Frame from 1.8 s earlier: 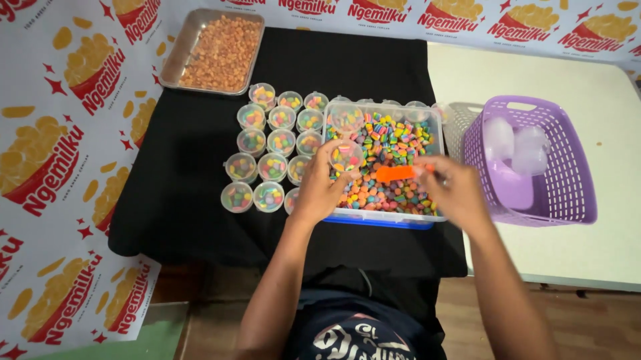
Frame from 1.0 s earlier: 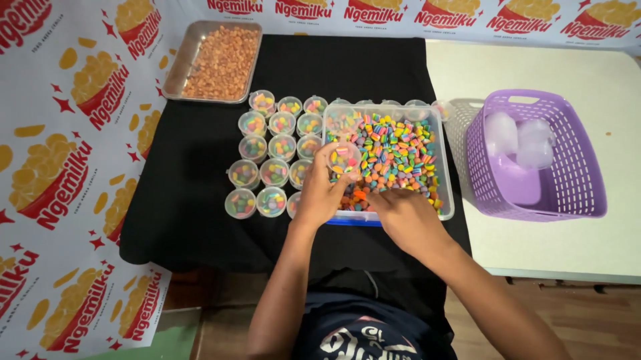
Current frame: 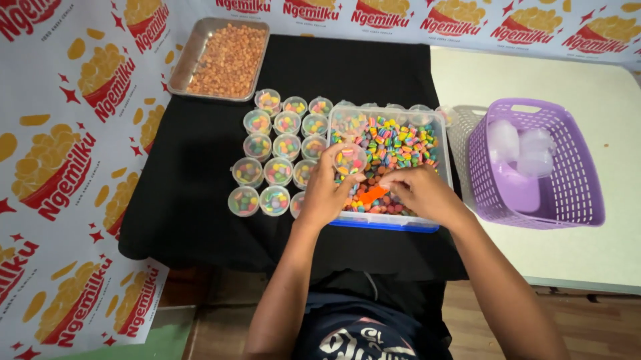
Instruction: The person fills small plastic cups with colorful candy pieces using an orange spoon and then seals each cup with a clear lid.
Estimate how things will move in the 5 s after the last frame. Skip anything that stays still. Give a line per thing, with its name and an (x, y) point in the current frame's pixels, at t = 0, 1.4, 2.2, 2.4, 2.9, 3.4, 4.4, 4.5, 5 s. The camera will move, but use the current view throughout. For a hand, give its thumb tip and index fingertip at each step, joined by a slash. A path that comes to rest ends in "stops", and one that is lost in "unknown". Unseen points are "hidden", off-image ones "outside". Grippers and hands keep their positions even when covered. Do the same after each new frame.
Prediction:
orange plastic spoon: (378, 192) (404, 150) (365, 153) (366, 156) (401, 159) (399, 174) (383, 188) (384, 188) (398, 181)
right hand: (388, 187)/(378, 188) (425, 143)/(418, 136) (380, 148)/(363, 142) (380, 151)/(367, 147) (416, 162)/(408, 154) (418, 174)/(408, 165) (400, 186)/(388, 182) (401, 187)/(390, 183) (411, 181)/(403, 177)

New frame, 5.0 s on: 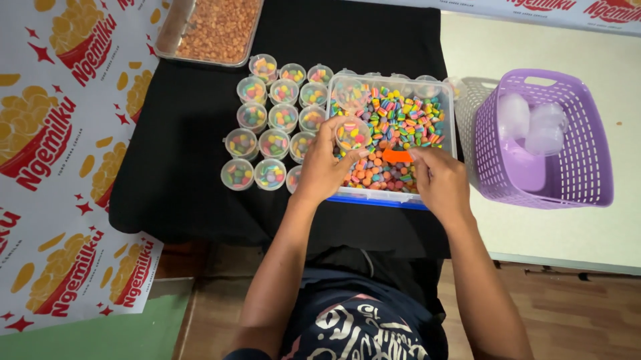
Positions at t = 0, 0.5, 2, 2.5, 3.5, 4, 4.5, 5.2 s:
orange plastic spoon: (402, 156) (398, 158) (397, 159) (407, 149) (370, 122) (364, 130) (415, 141) (413, 165)
right hand: (415, 156)/(407, 152) (414, 156)/(405, 154) (415, 151)/(409, 151) (431, 143)/(422, 140) (401, 115)/(378, 118) (397, 121)/(371, 126) (437, 136)/(426, 133) (428, 162)/(417, 157)

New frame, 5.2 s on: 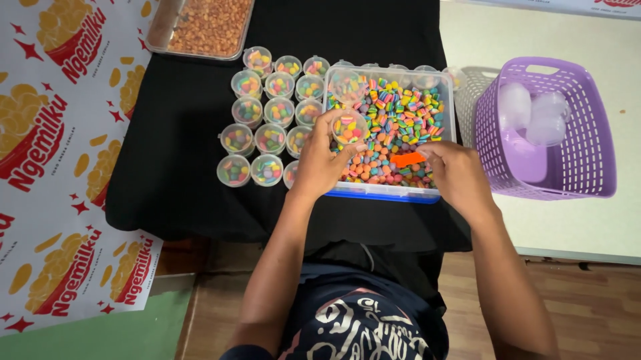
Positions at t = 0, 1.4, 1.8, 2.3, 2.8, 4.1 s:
orange plastic spoon: (412, 158) (357, 121) (352, 124) (359, 117) (422, 156) (428, 170)
small clear candy cup with hinged lid: (349, 128) (348, 130) (348, 130) (349, 130) (349, 130) (367, 144)
left hand: (367, 146)/(341, 110) (368, 145)/(347, 112) (368, 146)/(345, 115) (364, 147)/(339, 113) (364, 148)/(342, 111) (376, 169)/(362, 128)
right hand: (427, 154)/(415, 150) (378, 111)/(369, 107) (369, 114)/(361, 109) (371, 121)/(370, 108) (448, 149)/(447, 149) (427, 141)/(426, 115)

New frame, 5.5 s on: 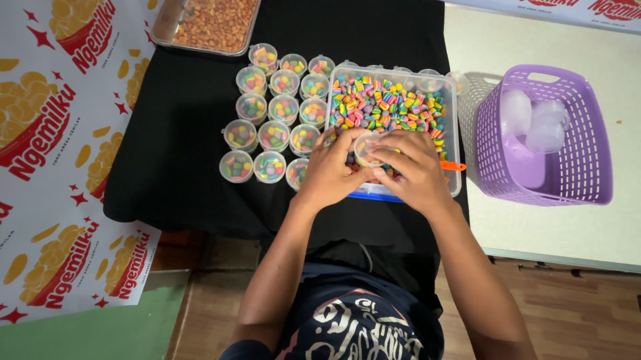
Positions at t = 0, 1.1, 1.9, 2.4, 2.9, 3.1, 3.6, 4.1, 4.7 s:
small clear candy cup with hinged lid: (369, 151) (379, 160) (378, 160) (382, 161) (378, 162) (378, 164) (379, 166) stops
left hand: (386, 178)/(369, 135) (378, 169)/(378, 153) (371, 161)/(372, 155) (367, 161)/(370, 161) (362, 162)/(365, 157) (363, 163)/(367, 155) (365, 167)/(372, 154) (370, 171)/(373, 152) (371, 168)/(376, 163)
right hand: (371, 163)/(370, 155) (386, 162)/(379, 155) stops

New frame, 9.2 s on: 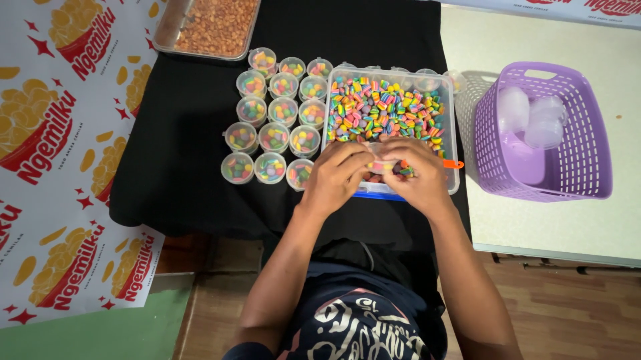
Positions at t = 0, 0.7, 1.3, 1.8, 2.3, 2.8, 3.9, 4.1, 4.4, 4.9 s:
left hand: (371, 160)/(373, 162) (370, 162)/(372, 159) (369, 165)/(373, 159) (369, 165)/(371, 160) (376, 169)/(375, 156) (376, 166)/(375, 164) (375, 166)/(374, 164) (375, 166)/(373, 163) (371, 163)/(369, 159) (381, 180)/(377, 144)
right hand: (384, 161)/(380, 158) (380, 164)/(377, 158) (382, 163)/(377, 159) (382, 164)/(377, 159) (381, 162)/(378, 159) (383, 163)/(377, 159) (382, 165)/(376, 162) (382, 165)/(375, 162) (381, 166)/(381, 145) (386, 160)/(379, 159)

